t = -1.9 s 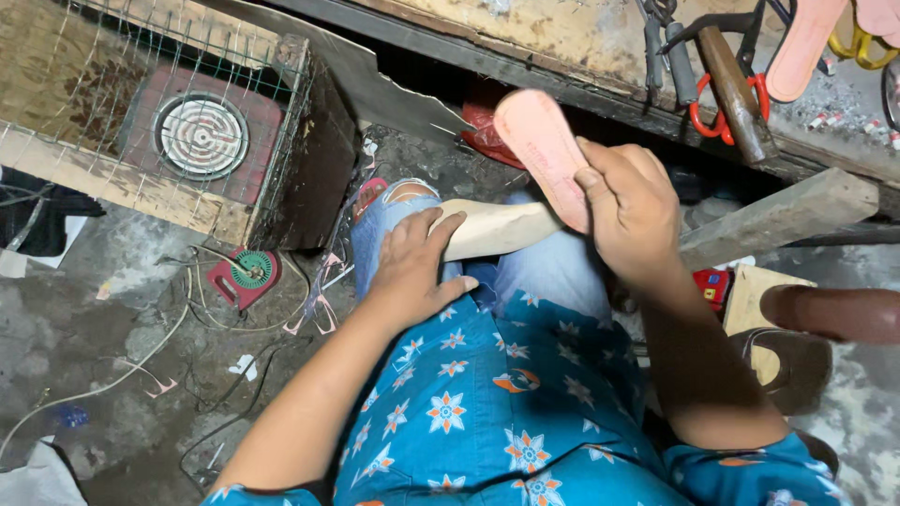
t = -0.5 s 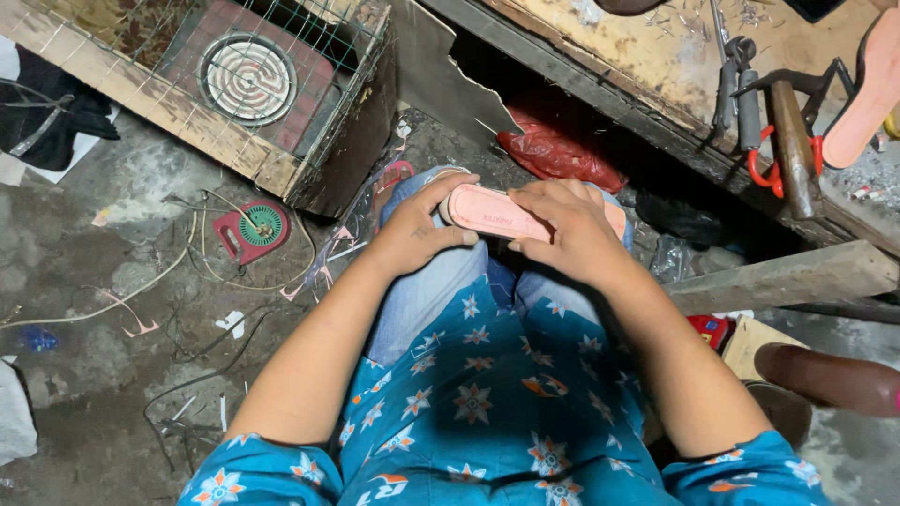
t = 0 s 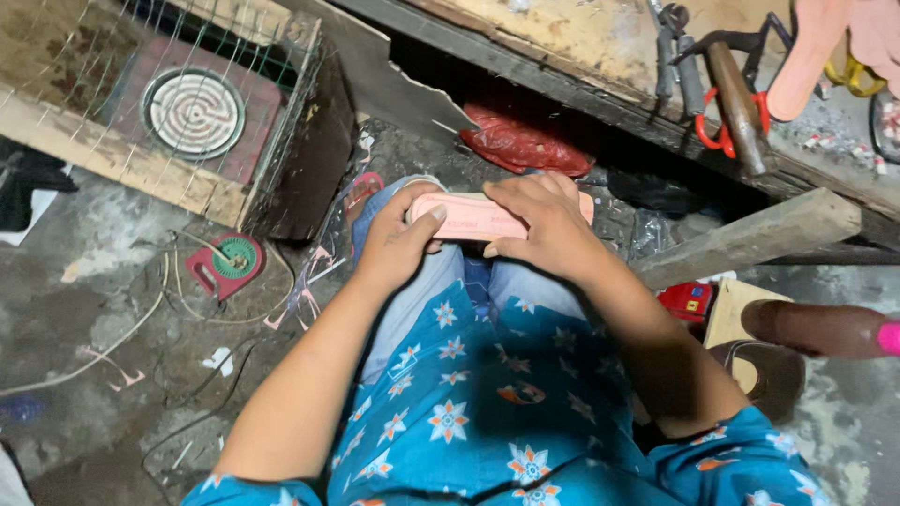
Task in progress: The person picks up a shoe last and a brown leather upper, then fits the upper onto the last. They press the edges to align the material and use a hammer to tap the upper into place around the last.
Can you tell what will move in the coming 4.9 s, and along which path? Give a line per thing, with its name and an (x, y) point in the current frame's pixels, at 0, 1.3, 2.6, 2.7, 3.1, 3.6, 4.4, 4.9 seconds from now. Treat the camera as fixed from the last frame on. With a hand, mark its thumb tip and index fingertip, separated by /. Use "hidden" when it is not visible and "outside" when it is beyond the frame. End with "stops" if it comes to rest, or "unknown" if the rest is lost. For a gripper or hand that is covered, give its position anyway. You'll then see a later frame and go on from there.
pink insole: (495, 218) (488, 250) (495, 218) (495, 218) (485, 222) (478, 218) (477, 222) (478, 230)
wooden shoe last: (485, 240) (475, 223) (489, 241) (487, 242) (457, 245) (454, 238) (456, 244) (459, 209)
left hand: (440, 213)/(441, 191) (413, 247)/(416, 217) (437, 201)/(441, 193) (437, 203)/(441, 195) (437, 214)/(440, 196) (444, 241)/(434, 190) (446, 253)/(435, 197) (442, 262)/(439, 210)
right hand: (497, 248)/(496, 193) (576, 237)/(582, 231) (570, 211)/(574, 204) (568, 210)/(577, 188) (469, 251)/(472, 199) (471, 243)/(465, 199) (469, 253)/(466, 204) (469, 262)/(469, 202)

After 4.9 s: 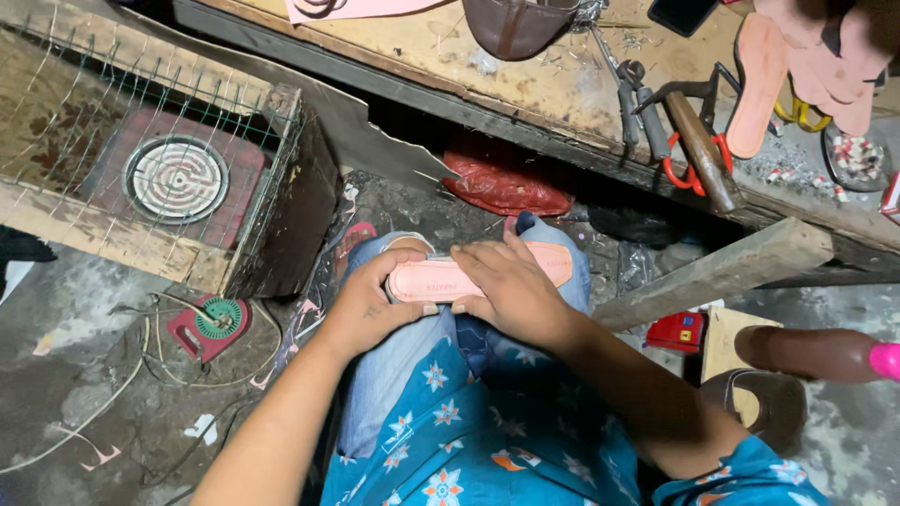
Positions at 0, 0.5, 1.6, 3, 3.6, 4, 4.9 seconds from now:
pink insole: (464, 278) (484, 279) (487, 271) (506, 280) (509, 278) (514, 274) (504, 271)
wooden shoe last: (443, 259) (471, 258) (472, 249) (487, 257) (488, 255) (495, 251) (484, 250)
right hand: (457, 311)/(453, 251) (581, 76)/(581, 69) (598, 22)/(597, 6) (405, 298)/(406, 290) (404, 298)/(403, 289) (405, 296)/(402, 285) (402, 287)/(402, 282)

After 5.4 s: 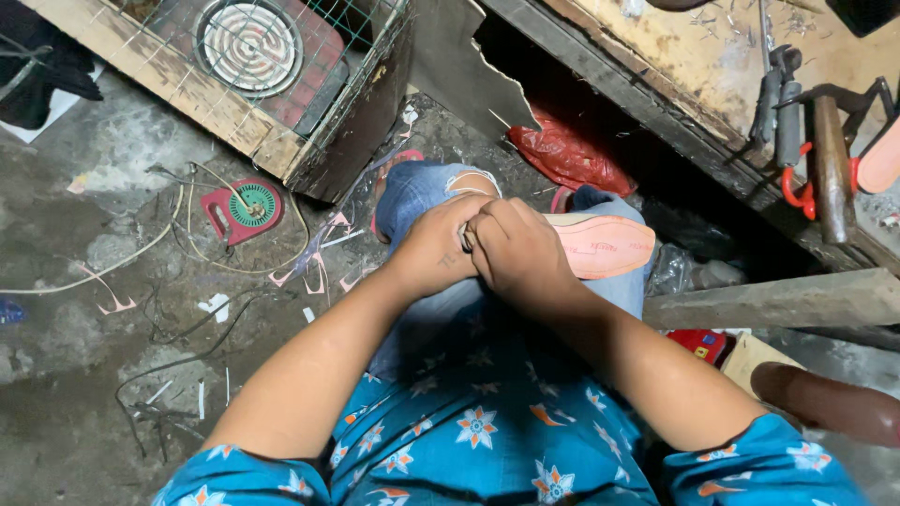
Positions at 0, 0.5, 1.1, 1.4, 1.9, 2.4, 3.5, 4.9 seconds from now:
pink insole: (585, 245) (598, 250) (592, 245) (588, 244) (586, 239) (592, 245) (546, 249) (569, 247)
wooden shoe last: (565, 218) (578, 221) (575, 217) (569, 217) (567, 214) (573, 219) (546, 223) (563, 223)
wooden-handled hammer: (831, 160) (831, 160) (831, 160) (831, 160) (831, 160) (831, 160) (831, 160) (531, 268)
right hand: (474, 245)/(475, 234) (487, 238)/(488, 231) (485, 229)/(488, 222) (479, 236)/(484, 227) (473, 242)/(476, 228) (476, 236)/(482, 230) (576, 205)/(594, 182) (539, 308)/(548, 264)

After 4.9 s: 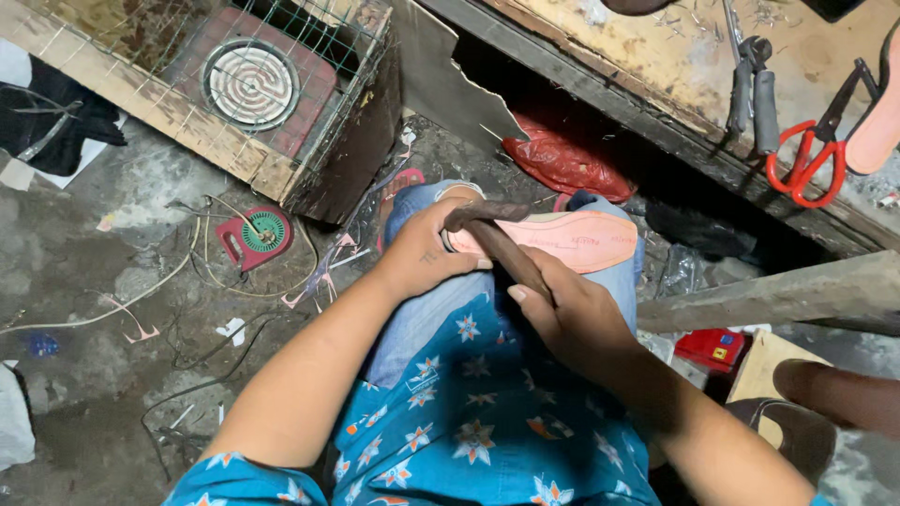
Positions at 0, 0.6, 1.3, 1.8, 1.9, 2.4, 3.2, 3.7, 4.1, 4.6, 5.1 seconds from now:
pink insole: (548, 239) (550, 237) (555, 247) (586, 190) (551, 178) (551, 224) (535, 266) (541, 253) (495, 244) (497, 225) (508, 211)
wooden shoe last: (541, 216) (533, 215) (556, 277) (574, 258) (552, 262) (543, 315) (549, 338) (551, 285) hidden hidden hidden
wooden-handled hammer: (513, 261) (541, 281) (752, 148) (788, 132) (796, 124) (791, 154) stops
left hand: (482, 264)/(487, 212) (481, 261)/(488, 215) (517, 274)/(519, 226) (578, 282)/(598, 225) (549, 284)/(577, 250) (491, 260)/(575, 286) (520, 338)/(582, 286) (535, 277)/(554, 222) (574, 310)/(600, 262) (581, 281)/(595, 246) (585, 267)/(602, 231)
right hand: (524, 300)/(531, 258) (518, 300)/(525, 267) (752, 188)/(800, 158) (788, 162)/(841, 135) (755, 170)/(803, 139) (594, 265)/(598, 200) (601, 292)/(597, 243) (600, 293)/(605, 258) (611, 289)/(612, 258) (620, 268)/(617, 237) (696, 32)/(691, 21)

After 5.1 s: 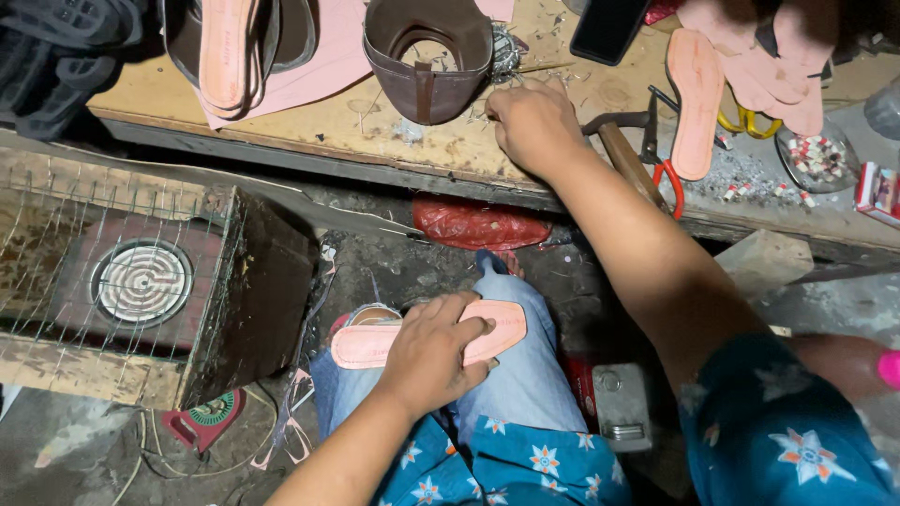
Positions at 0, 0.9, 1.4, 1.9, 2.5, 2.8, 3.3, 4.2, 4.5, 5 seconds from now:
pink insole: (391, 344) (389, 352) (391, 367) stops
left hand: (486, 369)/(488, 329) (490, 373)/(481, 343) (495, 371)/(482, 342) (488, 369)/(484, 343) (495, 351)/(492, 341) (495, 351)/(494, 345) (500, 356)/(489, 341) (493, 355)/(490, 340) stops
right hand: (500, 120)/(492, 113) (519, 265)/(513, 257) (517, 342)/(518, 326) (511, 343)/(512, 332) (518, 357)/(504, 344) (517, 356)/(508, 334) (531, 329)/(532, 321) (511, 347)/(516, 340) (508, 345)/(508, 326) (504, 344)/(504, 322)

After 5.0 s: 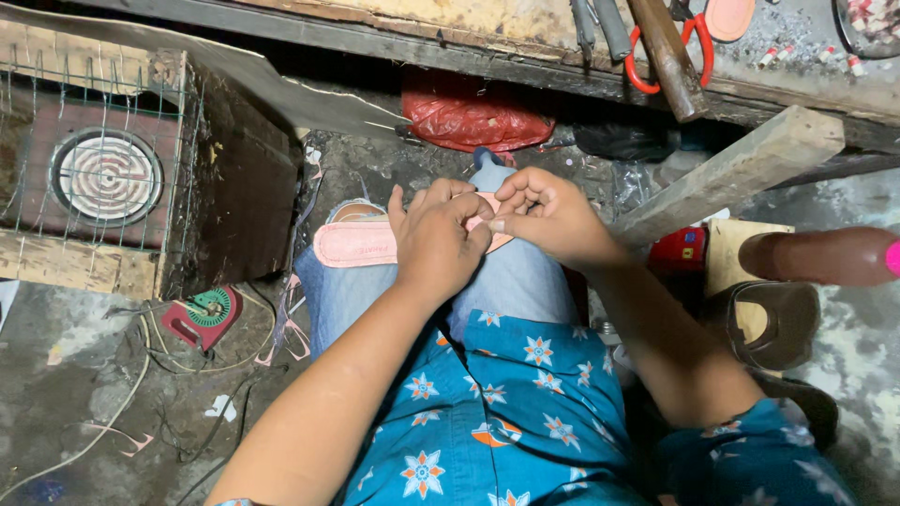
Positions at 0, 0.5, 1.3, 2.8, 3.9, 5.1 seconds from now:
wooden-handled hammer: (665, 51) (665, 51) (665, 51) (569, 264) (564, 260) (584, 240)
left hand: (485, 230)/(486, 218) (489, 229)/(486, 219) (490, 225)/(486, 221) (491, 226)/(485, 227) (492, 262)/(479, 207) (496, 262)/(480, 213)
right hand: (498, 224)/(499, 201) (501, 216)/(505, 203) (497, 216)/(500, 198) (567, 301)/(576, 248) (567, 299)/(574, 251) (579, 275)/(578, 254)

